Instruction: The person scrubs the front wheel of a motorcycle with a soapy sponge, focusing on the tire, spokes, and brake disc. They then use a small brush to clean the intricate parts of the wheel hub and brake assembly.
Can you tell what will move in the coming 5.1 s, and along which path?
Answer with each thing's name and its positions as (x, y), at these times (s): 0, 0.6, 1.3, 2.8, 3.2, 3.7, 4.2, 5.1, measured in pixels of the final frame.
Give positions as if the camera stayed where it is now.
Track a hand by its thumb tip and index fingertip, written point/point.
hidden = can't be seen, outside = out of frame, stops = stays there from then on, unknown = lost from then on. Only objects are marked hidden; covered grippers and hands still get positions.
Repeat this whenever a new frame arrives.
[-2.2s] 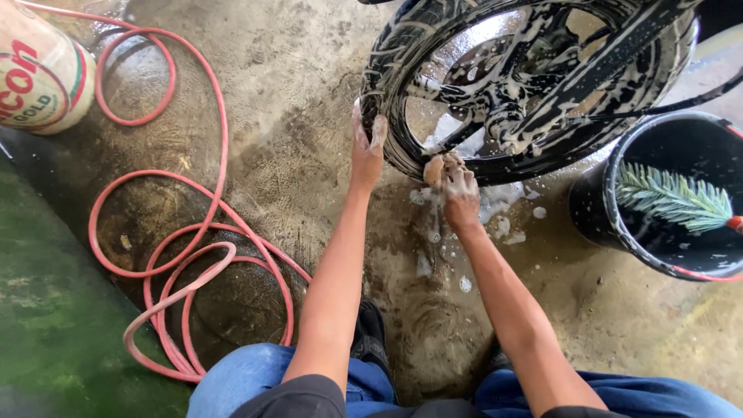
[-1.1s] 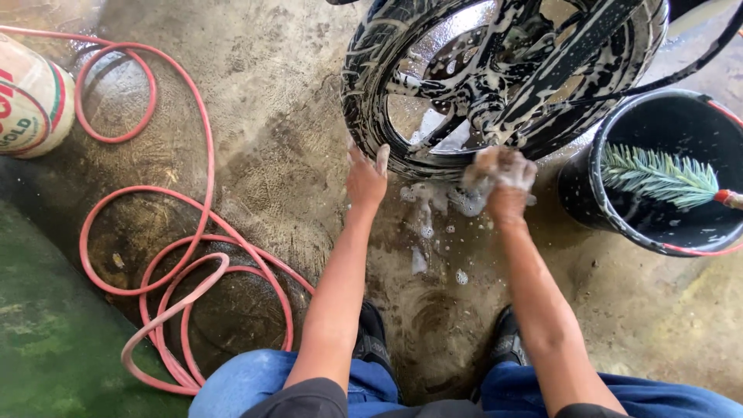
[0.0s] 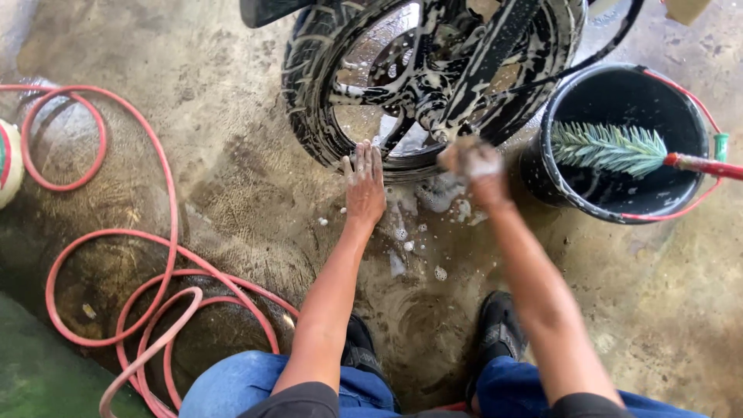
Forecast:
orange-brown soapy sponge: (460, 154) (477, 153) (529, 97) (532, 84) (524, 72) (470, 147) (441, 125) (453, 134)
left hand: (369, 188)/(375, 147) (379, 187)/(384, 149) (381, 186)/(380, 150) (386, 192)/(376, 153) (400, 195)/(405, 156) (397, 203)/(398, 160) (390, 175)/(375, 137) (383, 170)/(372, 137)
right hand: (480, 146)/(469, 130) (480, 160)/(475, 150) (522, 101)/(533, 84) (511, 95)/(528, 79) (516, 88)/(523, 63) (475, 148)/(473, 135) (425, 129)/(432, 111) (435, 147)/(455, 120)

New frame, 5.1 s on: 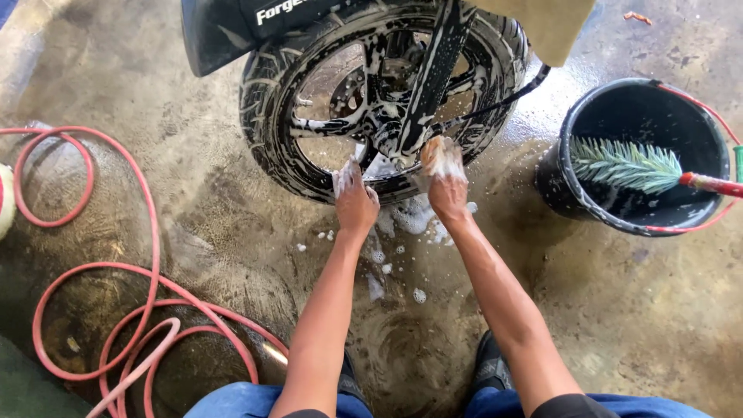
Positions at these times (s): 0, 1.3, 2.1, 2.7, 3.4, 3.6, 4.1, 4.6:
orange-brown soapy sponge: (437, 154) (374, 172) (436, 180) (437, 184) (430, 179) (382, 198) (353, 190) (383, 189)
left hand: (367, 192)/(353, 161) (356, 170)/(360, 162) (373, 198)/(372, 191) (359, 201)/(354, 175) (364, 202)/(362, 182) (346, 201)/(341, 179) (317, 174)/(284, 157) (375, 208)/(378, 175)
right hand: (420, 168)/(436, 141) (377, 177)/(381, 182) (432, 170)/(436, 170) (435, 176)/(437, 173) (429, 173)/(432, 174) (376, 203)/(376, 190) (358, 197)/(355, 183) (377, 199)/(375, 186)

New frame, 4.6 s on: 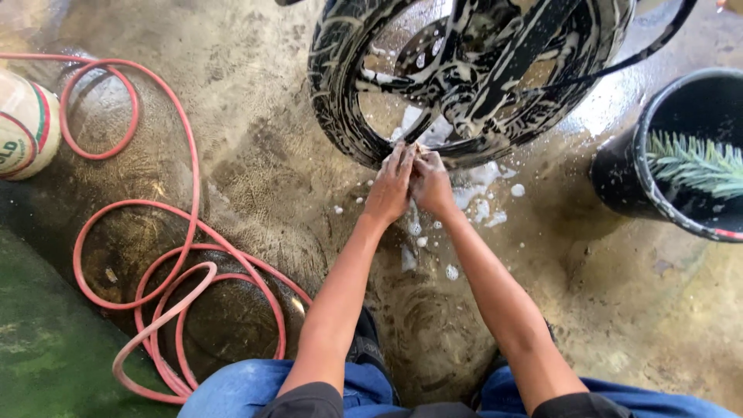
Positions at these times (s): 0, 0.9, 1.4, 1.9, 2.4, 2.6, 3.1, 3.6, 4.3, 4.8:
orange-brown soapy sponge: (418, 160) (346, 115) (396, 73) (427, 77) (433, 87) (439, 81) (444, 76) outside (435, 77) (379, 71)
left hand: (404, 179)/(414, 146) (364, 121)/(362, 95) (393, 91)/(400, 64) (415, 104)/(422, 59) (471, 100)/(473, 60) (450, 114)/(447, 76) (451, 88)/(454, 72) outside (439, 87)/(454, 65) (420, 93)/(413, 61)
right hand: (410, 170)/(410, 156) (507, 142)/(532, 123) (484, 58)/(547, 40) (479, 56)/(539, 42) (495, 61)/(542, 45) (491, 80)/(510, 64) (487, 103)/(503, 87) (513, 102)/(521, 87) (514, 112)/(511, 108) (494, 124)/(493, 112)

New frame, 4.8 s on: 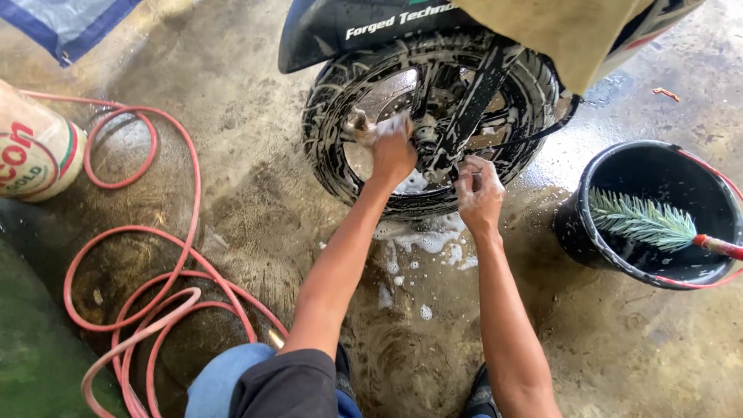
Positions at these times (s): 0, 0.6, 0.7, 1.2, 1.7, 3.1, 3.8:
orange-brown soapy sponge: (377, 128) (395, 154) (406, 172) (411, 167) (400, 194) (496, 187) (598, 237)
left hand: (411, 147)/(406, 121) (394, 154)/(387, 131) (408, 186)/(407, 163) (406, 178)/(398, 159) (397, 203)/(397, 197) (468, 214)/(463, 194) (592, 223)/(587, 213)
right hand: (466, 171)/(465, 161) (438, 191)/(438, 187) (422, 195)/(427, 186) (432, 176)/(446, 167) (409, 205)/(408, 195) (509, 197)/(510, 181) (612, 245)/(601, 226)

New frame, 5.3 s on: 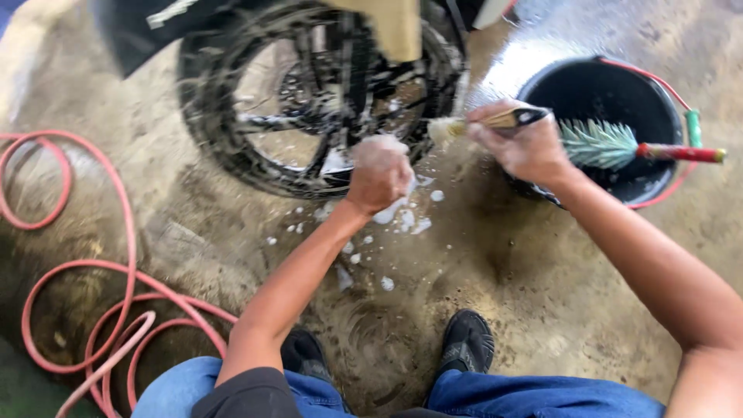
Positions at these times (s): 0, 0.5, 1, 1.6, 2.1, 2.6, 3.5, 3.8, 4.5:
small paintbrush with black-tipped wooden handle: (490, 121) (402, 101) (377, 107) (366, 129) (403, 169) (394, 138) (394, 132) (384, 152) (392, 155)
left hand: (409, 162)/(409, 143) (356, 148)/(329, 120) (363, 157)/(319, 113) (350, 162)/(315, 130) (337, 159)/(314, 132) (339, 162)/(310, 132) (341, 160)/(313, 135) (341, 159)/(312, 135) (340, 158)/(315, 143)
right hand: (466, 128)/(467, 113) (383, 95)/(379, 84) (370, 102)/(367, 101) (355, 122)/(349, 114) (406, 167)/(412, 167) (375, 134)/(378, 126) (381, 135)/(378, 128) (367, 142)/(364, 138) (365, 147)/(366, 143)

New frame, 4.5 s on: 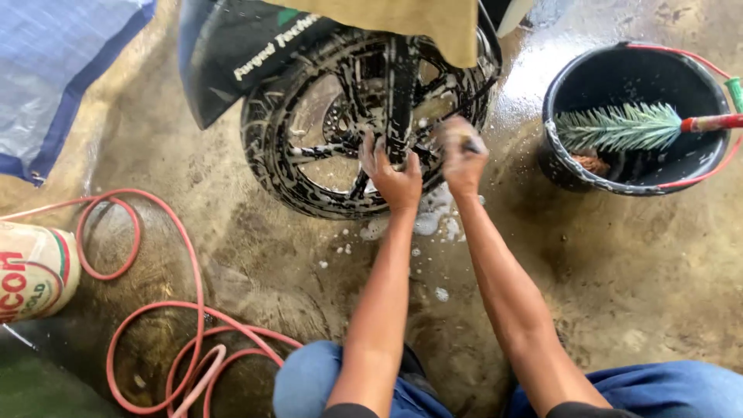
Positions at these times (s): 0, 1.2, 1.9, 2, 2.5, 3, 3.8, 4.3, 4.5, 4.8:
small paintbrush with black-tipped wooden handle: (462, 140) (444, 130) (454, 131) (446, 134) (447, 133) (454, 126) (460, 126) (478, 97) (441, 93) (428, 85)
left hand: (407, 146)/(385, 130) (400, 133)/(377, 118) (402, 137)/(370, 125) (403, 137)/(370, 125) (404, 139)/(369, 121) stops
right hand: (435, 133)/(436, 129) (436, 117)/(433, 112) (435, 124)/(435, 117) (438, 123)/(436, 116) (430, 122)/(430, 116) (450, 118)/(450, 104) (435, 119)/(433, 112) (484, 93)/(472, 90) (436, 85)/(430, 79) (419, 82)/(415, 76)

